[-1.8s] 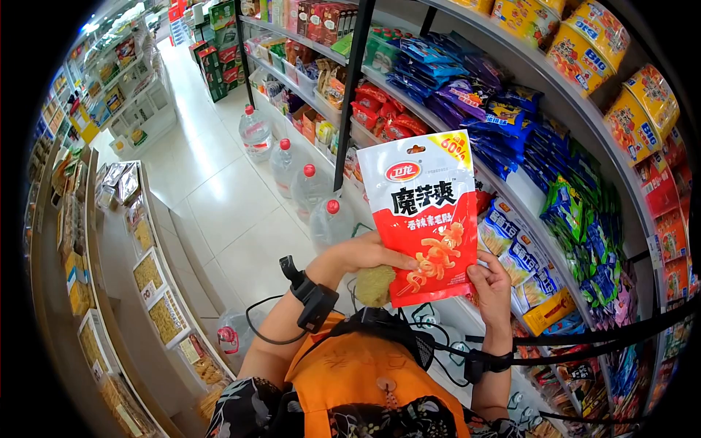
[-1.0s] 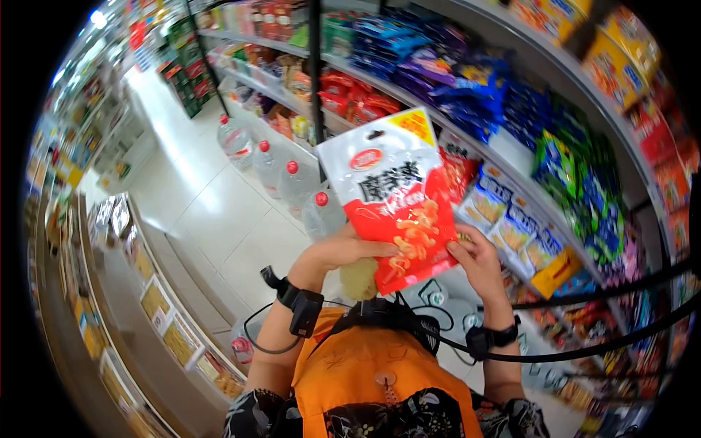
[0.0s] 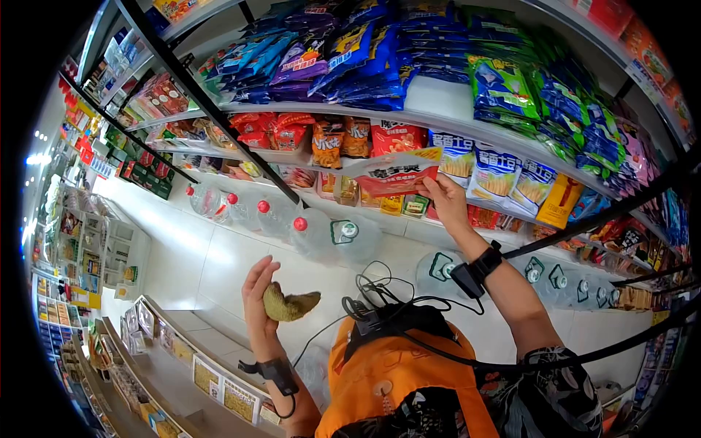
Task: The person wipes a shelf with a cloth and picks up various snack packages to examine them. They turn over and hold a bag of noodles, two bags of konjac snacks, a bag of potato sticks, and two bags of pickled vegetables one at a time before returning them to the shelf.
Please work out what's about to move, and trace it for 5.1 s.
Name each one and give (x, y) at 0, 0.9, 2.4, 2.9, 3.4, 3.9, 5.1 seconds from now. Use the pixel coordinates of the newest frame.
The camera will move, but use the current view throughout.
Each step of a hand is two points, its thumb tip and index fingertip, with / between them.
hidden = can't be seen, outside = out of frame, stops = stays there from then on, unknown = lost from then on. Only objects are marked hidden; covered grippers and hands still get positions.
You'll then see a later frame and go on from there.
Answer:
red and white konjac snack bag: (392, 175) (391, 142) (380, 137) (380, 137) (380, 137) hidden hidden
olive green cloth: (287, 304) (271, 230) (328, 214) (339, 234) (356, 279) (347, 270) (329, 255)
blue and white potato stick bag: (453, 158) (453, 158) (439, 156) (423, 173) (366, 204) (318, 223) (349, 201)
left hand: (270, 271)/(268, 258) (264, 196)/(266, 191) (330, 183)/(338, 179) (353, 197)/(363, 193) (383, 239)/(383, 213) (350, 217)/(360, 202) (327, 197)/(349, 194)
right hand: (427, 178)/(421, 180) (420, 166)/(427, 157) (463, 163)/(463, 168) (462, 194)/(462, 200) (437, 229)/(441, 227) (401, 243)/(398, 218) (449, 213)/(440, 208)

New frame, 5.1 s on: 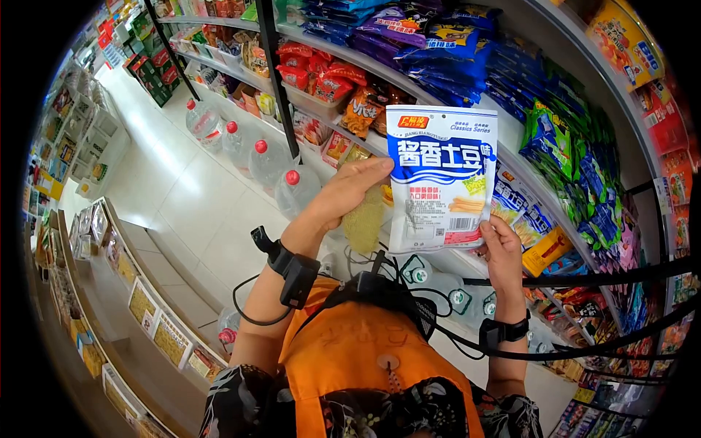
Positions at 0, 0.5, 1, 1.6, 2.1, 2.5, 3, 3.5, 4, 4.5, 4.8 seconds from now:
olive green cloth: (364, 220) (366, 235) (364, 236) (360, 238) (358, 239) (358, 239) (356, 241) (351, 232) (360, 232) (377, 224) (351, 208)
blue and white potato stick bag: (441, 177) (436, 172) (433, 172) (430, 176) (428, 178) (428, 178) (426, 178) (433, 159) (387, 166) (427, 201) (478, 179)
left hand: (391, 162)/(406, 169) (403, 194)/(409, 195) (401, 194)/(408, 196) (397, 197)/(406, 198) (395, 198)/(404, 198) (394, 198)/(405, 198) (392, 199)/(403, 198) (378, 186)/(381, 176) (383, 184)/(382, 174) (403, 194)/(408, 175) (370, 168)/(373, 158)
right hand: (484, 224)/(474, 217) (481, 217)/(471, 208) (479, 215)/(469, 206) stops

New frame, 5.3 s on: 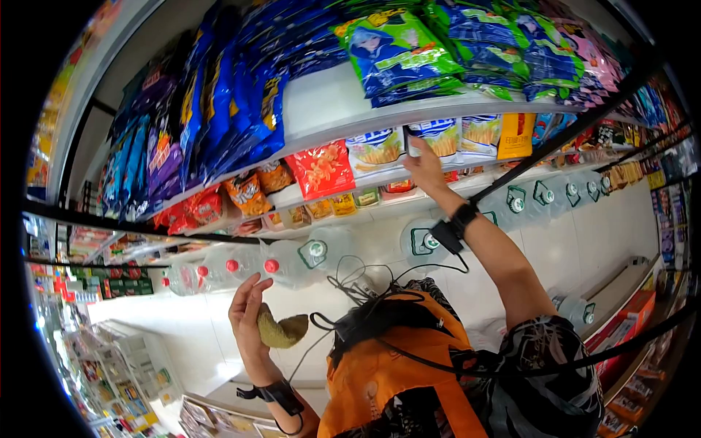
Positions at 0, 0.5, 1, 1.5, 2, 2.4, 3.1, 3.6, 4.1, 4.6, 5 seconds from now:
olive green cloth: (280, 330) (309, 352) (283, 392) (232, 422) (205, 417) (165, 407) (125, 367) (115, 335) (113, 327) stops
left hand: (257, 290)/(258, 277) (280, 316)/(282, 304) (252, 370)/(255, 357) (209, 409)/(212, 405) (194, 417)/(194, 413) (158, 408)/(159, 405) (121, 365)/(122, 363) (113, 333)/(114, 332) (112, 325)/(113, 324) stops
right hand: (407, 156)/(412, 140) (449, 218)/(448, 215) (430, 245)/(427, 244) (245, 328)/(246, 325) (202, 318)/(205, 317) (141, 313)/(143, 312) (118, 302)/(120, 302) (131, 268)/(130, 260) (138, 255)/(138, 248) stops

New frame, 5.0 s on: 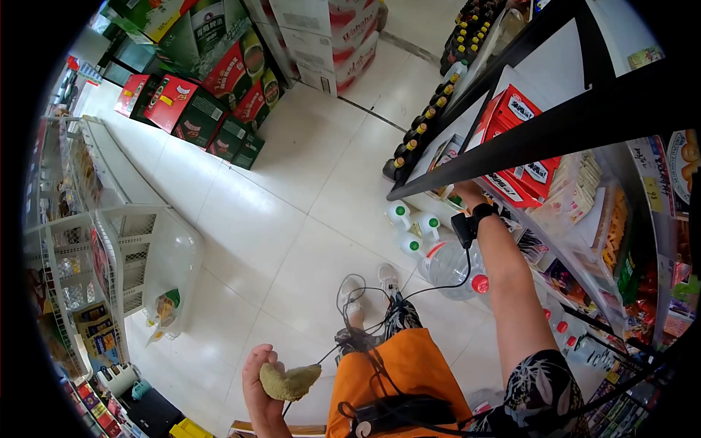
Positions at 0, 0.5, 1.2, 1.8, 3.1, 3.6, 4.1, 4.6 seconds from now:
olive green cloth: (288, 381) (297, 385) outside hidden outside outside outside outside
small yellow konjac snack packet: (444, 192) (459, 197) hidden hidden hidden hidden hidden outside
left hand: (262, 352)/(267, 349) (268, 350)/(276, 345) outside unknown
right hand: (453, 172)/(457, 167) (482, 196)/(479, 194) outside/(548, 421) unknown

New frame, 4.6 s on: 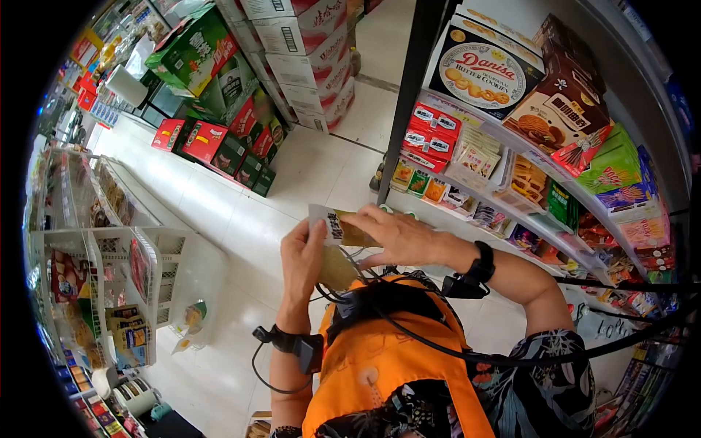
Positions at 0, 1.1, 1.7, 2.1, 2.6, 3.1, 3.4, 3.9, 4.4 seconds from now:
olive green cloth: (335, 269) (325, 292) (323, 288) (321, 289) (319, 284) (325, 276) (326, 285) (328, 303) (323, 308)
small yellow konjac snack packet: (344, 228) (402, 174) (399, 174) (399, 174) (399, 174) (399, 174) (399, 174) hidden hidden
small green konjac snack packet: (418, 183) (418, 183) (418, 183) (418, 183) (419, 186) (415, 204) (373, 234) (341, 234) (336, 223)
left hand: (321, 222)/(330, 230) (310, 267)/(313, 266) (309, 266)/(313, 263) (308, 269)/(312, 266) (307, 265)/(311, 262) (319, 252)/(321, 246) (361, 258)/(354, 228) (329, 260)/(345, 258) (328, 270)/(339, 263)
right hand: (365, 257)/(350, 220) (406, 173)/(411, 173) (425, 178)/(429, 177) (422, 176)/(424, 173) (426, 175)/(429, 172) (426, 197)/(426, 199) (385, 215)/(384, 207) (354, 224)/(355, 225) (347, 206)/(349, 212)

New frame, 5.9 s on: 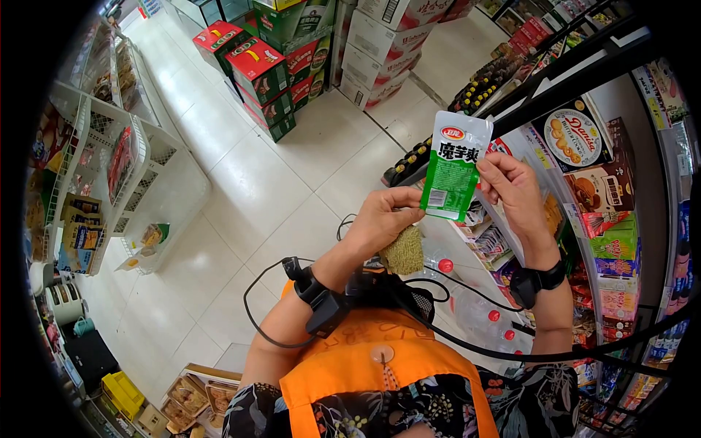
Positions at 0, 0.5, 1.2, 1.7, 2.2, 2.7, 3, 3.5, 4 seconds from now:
olive green cloth: (403, 251) (405, 248) (403, 249) (395, 240) (392, 240) (390, 240) (389, 242) (374, 256) (345, 247)
small green konjac snack packet: (455, 166) (456, 165) (452, 165) (439, 162) (436, 162) (434, 161) (424, 170) (419, 226) (459, 193)
left hand: (423, 213)/(430, 207) (423, 211)/(432, 203) (420, 211)/(430, 201) (407, 203)/(415, 194) (405, 202)/(412, 194) (403, 202)/(411, 194) (404, 200)/(411, 192) (399, 227)/(405, 228) (342, 220)/(345, 217)
right hand: (483, 163)/(477, 170) (483, 162)/(476, 167) (480, 162)/(471, 165) (467, 166)/(459, 165) (464, 166)/(455, 166) (461, 165)/(451, 164) (451, 168)/(442, 167) (443, 215)/(440, 209) (463, 199)/(464, 194)

